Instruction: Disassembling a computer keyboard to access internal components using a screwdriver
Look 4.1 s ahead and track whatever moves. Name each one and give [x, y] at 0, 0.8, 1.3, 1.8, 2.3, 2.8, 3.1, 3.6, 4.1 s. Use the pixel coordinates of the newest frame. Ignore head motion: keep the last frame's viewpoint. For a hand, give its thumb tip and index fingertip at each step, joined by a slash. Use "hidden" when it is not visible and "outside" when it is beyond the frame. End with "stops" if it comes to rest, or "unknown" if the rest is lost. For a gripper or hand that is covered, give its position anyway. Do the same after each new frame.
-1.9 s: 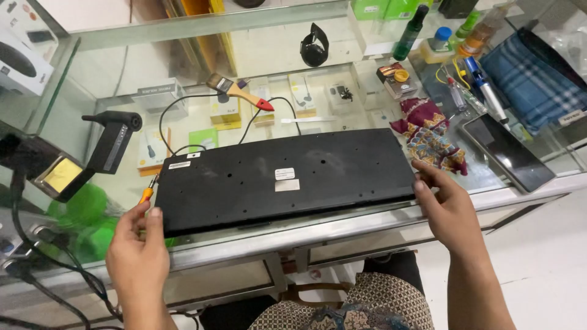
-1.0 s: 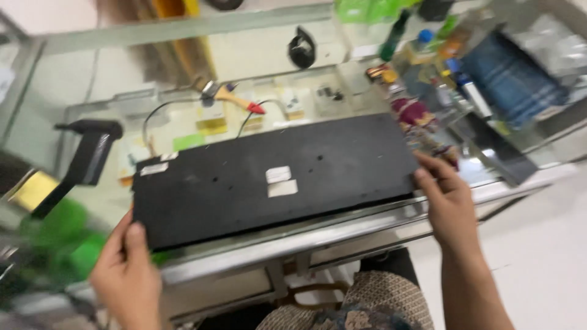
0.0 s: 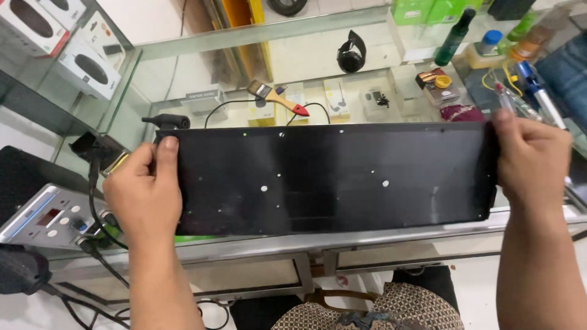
black keyboard back cover: [330, 179] [390, 186] [342, 190] [320, 146] [247, 48] [238, 55] [235, 68] [228, 68] [228, 68]
left hand: [167, 139]/[151, 184] [232, 241]/[247, 237] [316, 291]/[312, 249] [302, 219]/[295, 198] [208, 218]/[214, 212] [198, 212]/[209, 211] [196, 213]/[204, 209] [196, 211]/[201, 207] [207, 209]/[210, 207]
right hand: [502, 109]/[520, 154] [484, 232]/[457, 173] [380, 212]/[375, 185] [410, 203]/[413, 180] [319, 5]/[317, 4] [306, 21]/[314, 17] [306, 40]/[308, 37] [321, 46]/[317, 29] [420, 151]/[419, 128]

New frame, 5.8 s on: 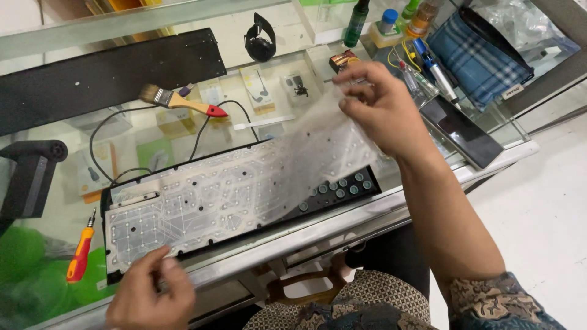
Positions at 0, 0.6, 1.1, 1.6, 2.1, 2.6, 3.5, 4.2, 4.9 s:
translucent circuit membrane sheet: [243, 192] [143, 177] outside outside outside [134, 65] [121, 78] stops
left hand: [170, 256]/[169, 244] [47, 238]/[44, 177] outside outside outside [122, 75]/[134, 46] [124, 252]/[113, 236] [138, 253]/[118, 238] [133, 251]/[117, 238]
right hand: [342, 105]/[338, 84] [356, 89]/[351, 59] unknown

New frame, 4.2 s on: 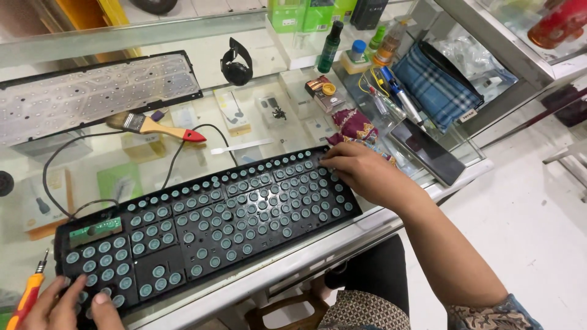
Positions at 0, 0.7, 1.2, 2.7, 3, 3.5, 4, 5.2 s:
left hand: [103, 291]/[78, 276] [97, 290]/[77, 276] [71, 307]/[74, 281] [87, 296]/[80, 277] [84, 297]/[81, 281] [79, 299]/[75, 281] [86, 300]/[77, 281] [80, 313]/[86, 293]
right hand: [334, 172]/[320, 165] [333, 159]/[331, 158] [306, 122]/[302, 123] [347, 185]/[342, 184] [315, 120]/[311, 121] [329, 156]/[317, 155] [332, 196]/[321, 198] [325, 214]/[309, 205]

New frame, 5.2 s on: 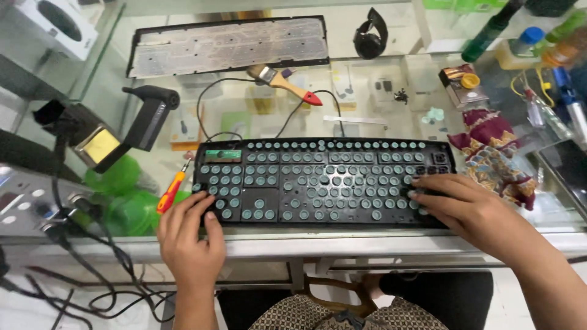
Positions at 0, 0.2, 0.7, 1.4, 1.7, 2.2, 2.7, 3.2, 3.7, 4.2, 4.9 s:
teal rubber key domes: [323, 183] [323, 183] [323, 183] [327, 182] [323, 180] [317, 179] [314, 168] [304, 173] [328, 163] [306, 161] [327, 164]
left hand: [207, 211]/[213, 199] [205, 210]/[210, 199] [209, 208]/[205, 191] [227, 211]/[212, 179] [229, 210]/[212, 179] [231, 212]/[213, 180] [230, 211]/[212, 180] [231, 212]/[212, 181] [230, 211]/[212, 180] [231, 211]/[211, 181] [216, 232]/[181, 181]
right hand: [428, 212]/[413, 197] [433, 209]/[419, 200] [416, 242]/[403, 204] [399, 190]/[380, 146] [385, 227]/[360, 183] [361, 223]/[331, 184] [329, 246]/[299, 200] [321, 215]/[289, 189] [315, 228]/[299, 225] [312, 186]/[310, 183] [261, 275]/[227, 229]

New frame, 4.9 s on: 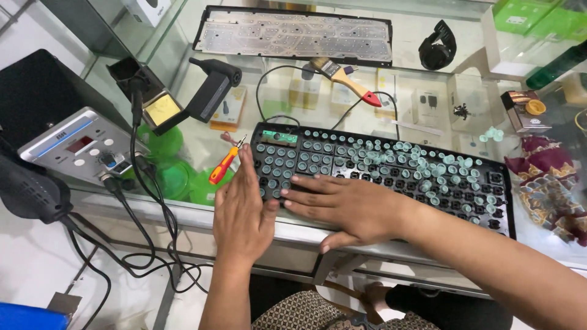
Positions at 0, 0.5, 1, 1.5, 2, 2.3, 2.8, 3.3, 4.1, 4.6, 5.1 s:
black keyboard body: [378, 179] [378, 179] [378, 179] [378, 179] [378, 179] [378, 179] [389, 178] [407, 156] [401, 101] [389, 91] [389, 92]
teal rubber key domes: [390, 161] [404, 159] [391, 161] [408, 159] [374, 162] [374, 162] [386, 160] [393, 142] hidden hidden hidden
left hand: [278, 207]/[248, 154] [273, 210]/[232, 157] [245, 204]/[205, 159] [274, 198]/[229, 154] [264, 192]/[223, 155] [266, 221]/[236, 188] [255, 196]/[235, 176] [256, 136]/[235, 123] [274, 55]/[268, 66] [269, 40]/[263, 33] [279, 41]/[271, 33]
right hand: [320, 255]/[286, 207] [328, 190]/[305, 157] [270, 245]/[244, 199] [322, 197]/[300, 161] [403, 149]/[387, 122] [504, 247]/[526, 206] [522, 242]/[546, 210] [580, 185]/[576, 175] [551, 127]/[552, 121] [526, 113]/[532, 98] [527, 109]/[527, 99]

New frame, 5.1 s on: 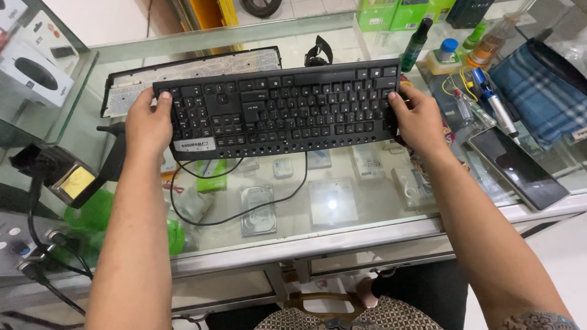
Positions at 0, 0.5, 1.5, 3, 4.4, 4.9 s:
black keyboard body: [282, 109] [282, 108] [292, 200] [301, 213] [312, 212] [312, 212]
left hand: [168, 93]/[162, 87] [170, 88]/[163, 84] [113, 227]/[99, 211] [168, 274]/[172, 252] [293, 121]/[290, 111] [322, 125]/[322, 128]
right hand: [390, 94]/[389, 85] [390, 89]/[388, 84] [438, 185]/[436, 175] [418, 207]/[411, 193] [422, 207]/[415, 189] [424, 206]/[415, 191]

